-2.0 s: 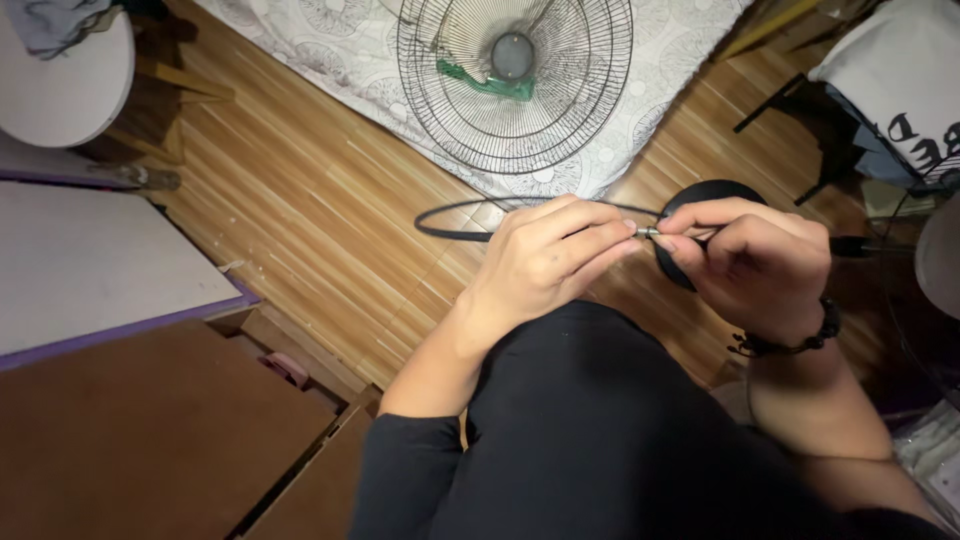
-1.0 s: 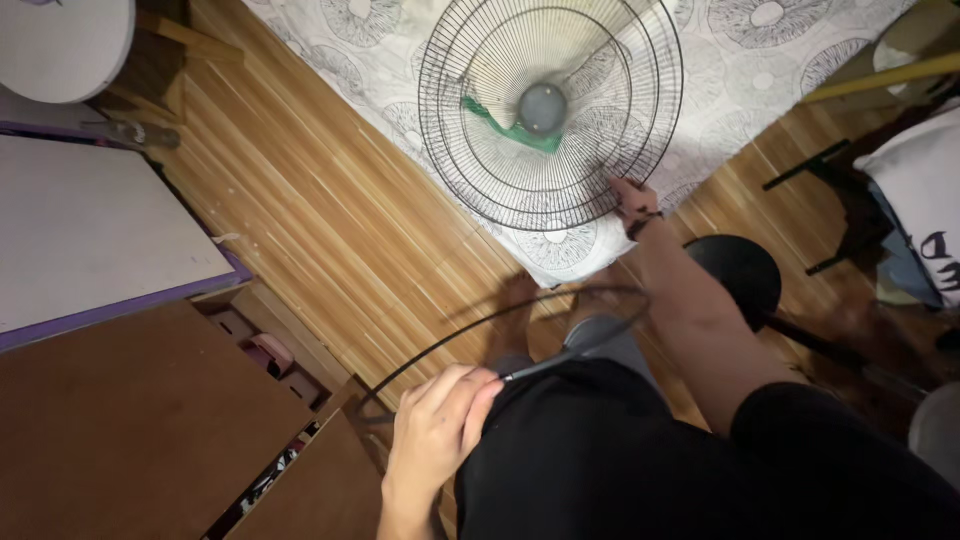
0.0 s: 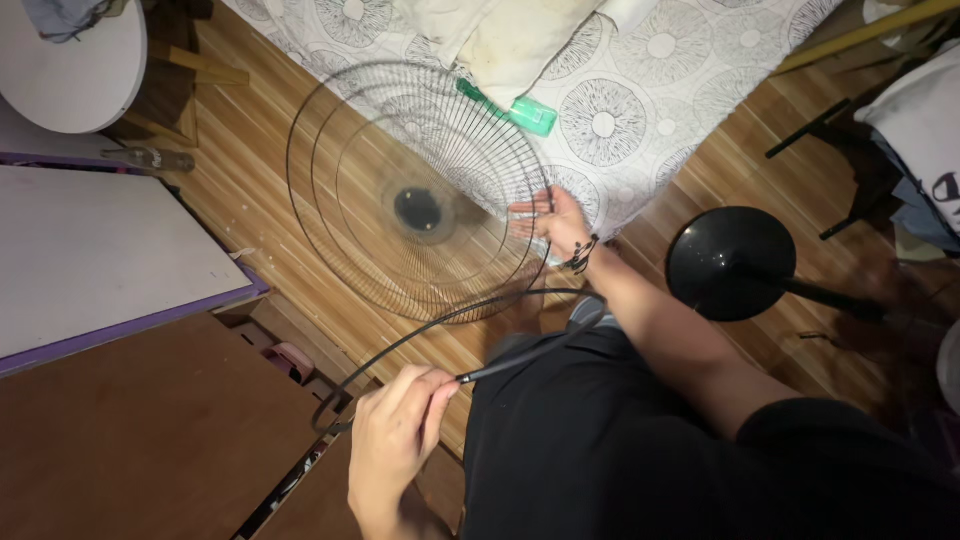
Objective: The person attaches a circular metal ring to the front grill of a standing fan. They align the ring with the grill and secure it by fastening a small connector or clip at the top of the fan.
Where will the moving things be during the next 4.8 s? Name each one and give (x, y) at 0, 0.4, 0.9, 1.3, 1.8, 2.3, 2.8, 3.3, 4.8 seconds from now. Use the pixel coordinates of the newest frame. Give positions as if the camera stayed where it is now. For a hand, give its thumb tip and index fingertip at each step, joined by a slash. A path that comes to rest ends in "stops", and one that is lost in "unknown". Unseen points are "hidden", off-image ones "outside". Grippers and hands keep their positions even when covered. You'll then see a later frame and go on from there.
thin black metal ring: (459, 360) (565, 334) (670, 286) (611, 267) (735, 253) outside outside outside outside
round wire front fan grill: (420, 198) (564, 138) (641, 105) (630, 94) (615, 121) stops
left hand: (456, 384)/(446, 381) (546, 357)/(539, 351) (671, 322)/(661, 314) (606, 281)/(596, 276) (772, 277)/(773, 262) outside outside outside outside
right hand: (540, 231)/(536, 197) (664, 238)/(672, 201) (699, 212)/(707, 181) (684, 170)/(697, 160) (796, 229)/(767, 209) outside outside outside outside

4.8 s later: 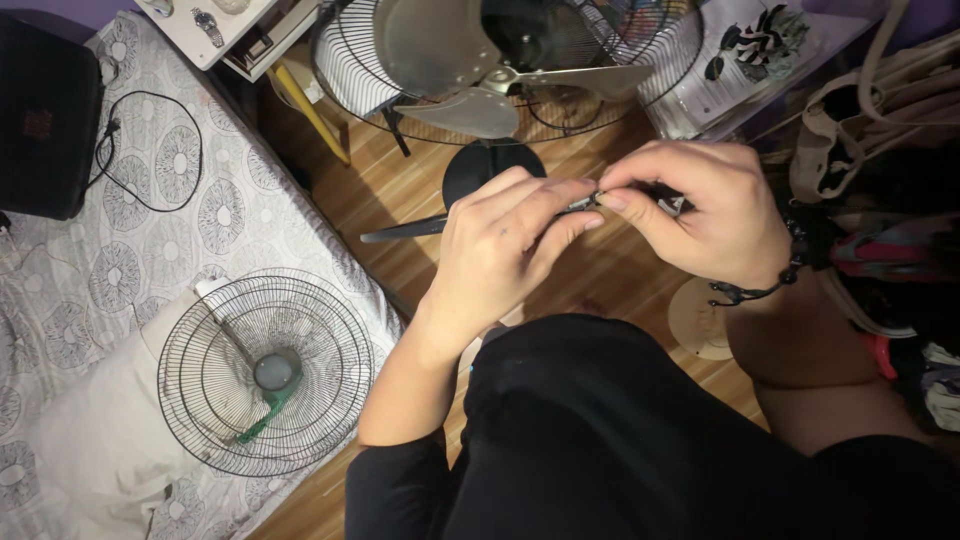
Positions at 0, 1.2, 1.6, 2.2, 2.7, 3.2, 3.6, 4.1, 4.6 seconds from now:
thin black metal ring: (547, 213) (524, 183) (547, 167) (566, 176) (562, 202) (555, 212) (567, 220) (503, 319) (293, 475)
left hand: (601, 223)/(584, 188) (507, 127)/(498, 112) (517, 138)/(503, 110) (547, 174)/(534, 137) (580, 206)/(578, 183) (588, 225)/(569, 195) (603, 238)/(588, 213) (515, 314)/(513, 305) (290, 449)/(283, 428)
right hand: (607, 195)/(615, 178) (659, 164)/(664, 138) (708, 141)/(710, 130) (698, 153)/(704, 139) (608, 203)/(603, 164) (611, 202)/(611, 191) (624, 214)/(620, 202) (526, 301)/(520, 288) (277, 436)/(267, 427)

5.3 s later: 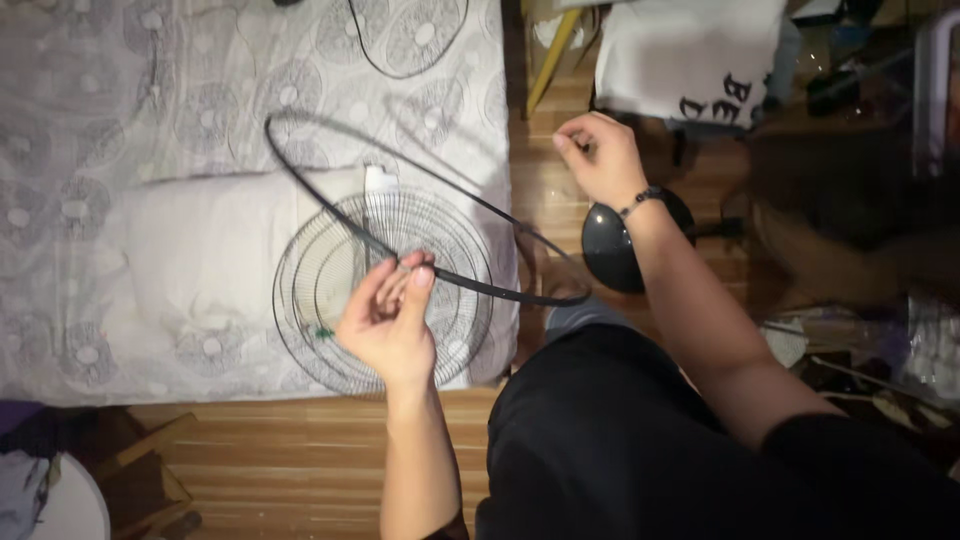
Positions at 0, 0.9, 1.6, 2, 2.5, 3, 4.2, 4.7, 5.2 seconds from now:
thin black metal ring: (427, 210) (433, 130) (434, 160) (613, 331) outside outside outside outside outside
left hand: (424, 278)/(393, 260) (438, 160)/(413, 147) (456, 183)/(425, 159) (625, 283)/(613, 249) outside outside outside outside outside
right hand: (558, 139)/(563, 133) outside (581, 64)/(584, 38) (697, 299)/(733, 284) outside outside outside outside outside

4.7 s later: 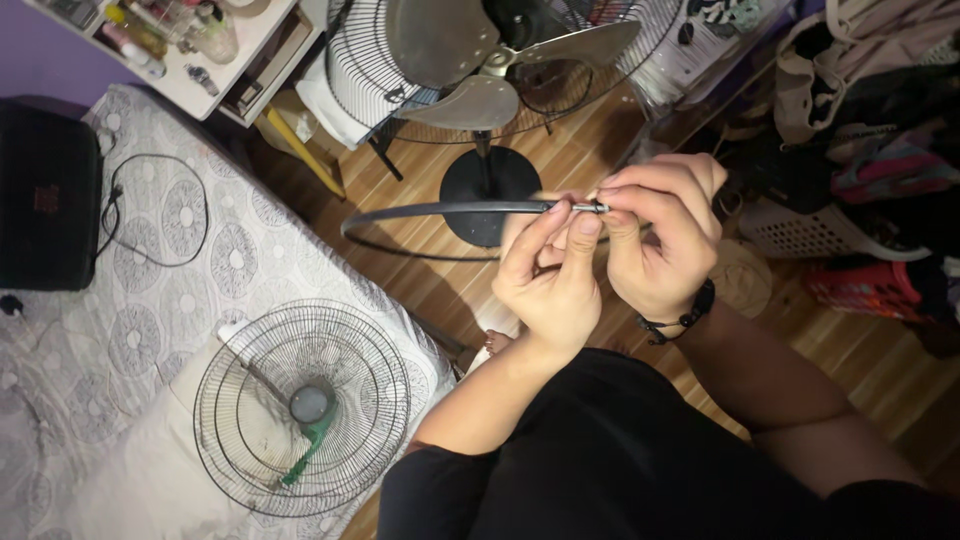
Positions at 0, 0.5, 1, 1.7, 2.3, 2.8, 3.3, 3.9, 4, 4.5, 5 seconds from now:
thin black metal ring: (525, 231) (559, 234) (652, 223) (710, 219) (696, 224) (655, 234) (601, 199) (550, 203) (558, 198) (545, 183) (554, 212)
left hand: (591, 226)/(566, 205) (628, 212)/(610, 200) (694, 194)/(683, 175) (746, 185)/(740, 165) (715, 190)/(704, 166) (686, 185)/(672, 164) (614, 165)/(603, 147) (580, 153)/(567, 126) (579, 150)/(565, 122) (573, 143)/(558, 121) (569, 154)/(551, 134)
right hand: (597, 198)/(609, 193) (638, 187)/(653, 177) (726, 165)/(742, 154) (786, 173)/(818, 146) (751, 171)/(764, 152) (742, 159)/(734, 138) (768, 169)/(671, 114) (733, 153)/(625, 75) (727, 155)/(621, 87) (678, 172)/(622, 71) (639, 201)/(615, 92)

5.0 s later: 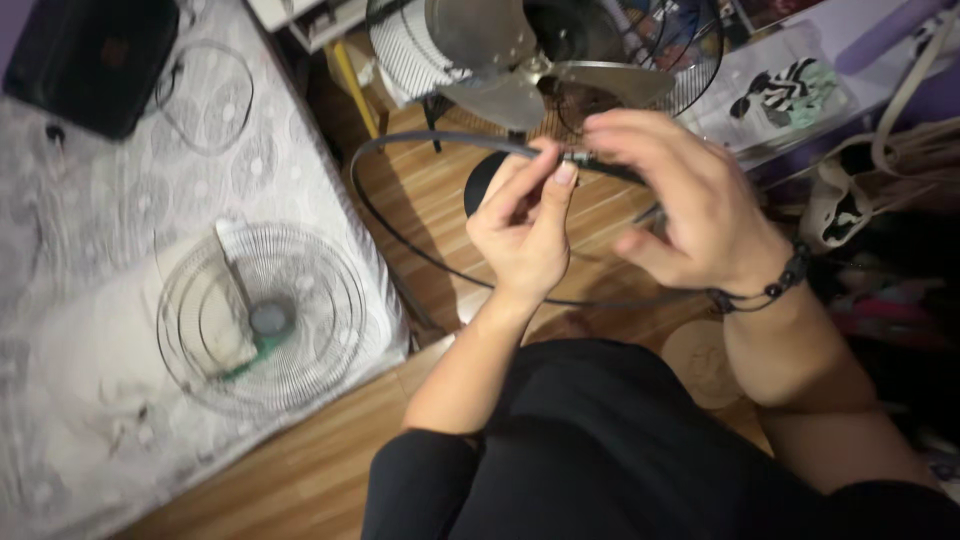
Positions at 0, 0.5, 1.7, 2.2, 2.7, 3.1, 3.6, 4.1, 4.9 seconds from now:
thin black metal ring: (533, 219) (473, 300) outside outside outside outside (278, 456) (465, 511) (373, 338)
round wire front fan grill: (266, 320) (266, 320) (206, 432) (209, 404) (197, 397) (202, 330) (410, 327) (557, 439) (543, 285)
left hand: (567, 171)/(555, 147) (473, 274)/(448, 262) outside outside outside outside (232, 476)/(255, 453) (437, 498)/(442, 426) (348, 361)/(342, 328)
right hand: (603, 229)/(611, 122) (517, 275)/(512, 251) (272, 391)/(277, 356) (284, 377)/(296, 378) (283, 373)/(266, 361) (305, 335)/(288, 314) (540, 390)/(530, 374) outside/(654, 519) (723, 236)/(726, 225)

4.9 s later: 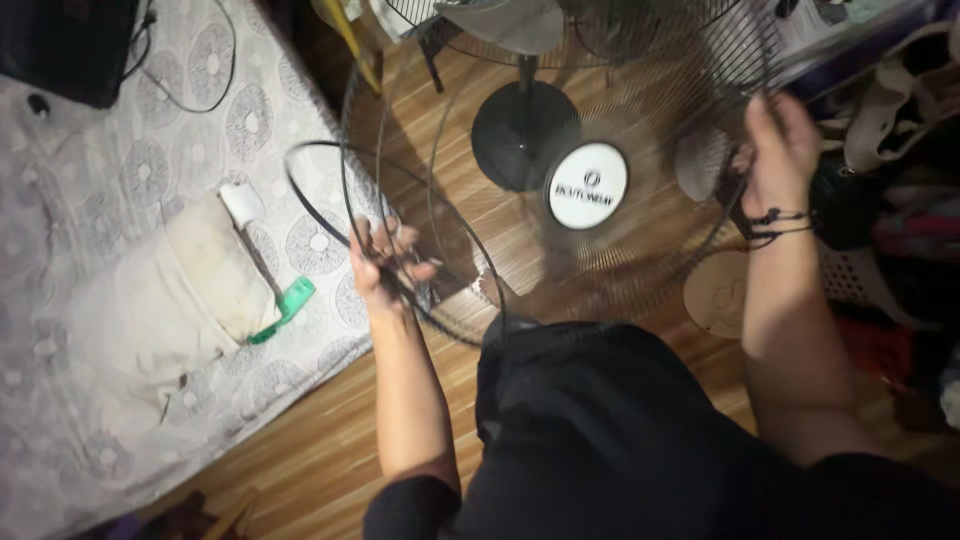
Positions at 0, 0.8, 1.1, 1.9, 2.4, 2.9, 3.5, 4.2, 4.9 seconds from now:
thin black metal ring: (396, 245) (296, 75) (345, 77) (415, 90) (371, 57) (374, 71) (364, 71) (526, 154) outside
round wire front fan grill: (570, 180) outside outside outside outside outside outside outside outside
left hand: (373, 267)/(364, 237) (395, 20)/(381, 2) (403, 28)/(393, 12) (392, 22)/(392, 22) (403, 22)/(386, 22) (405, 37)/(385, 36) (386, 41)/(374, 32) (468, 112)/(486, 118) outside
right hand: (758, 113)/(759, 104) outside outside outside outside outside outside outside outside

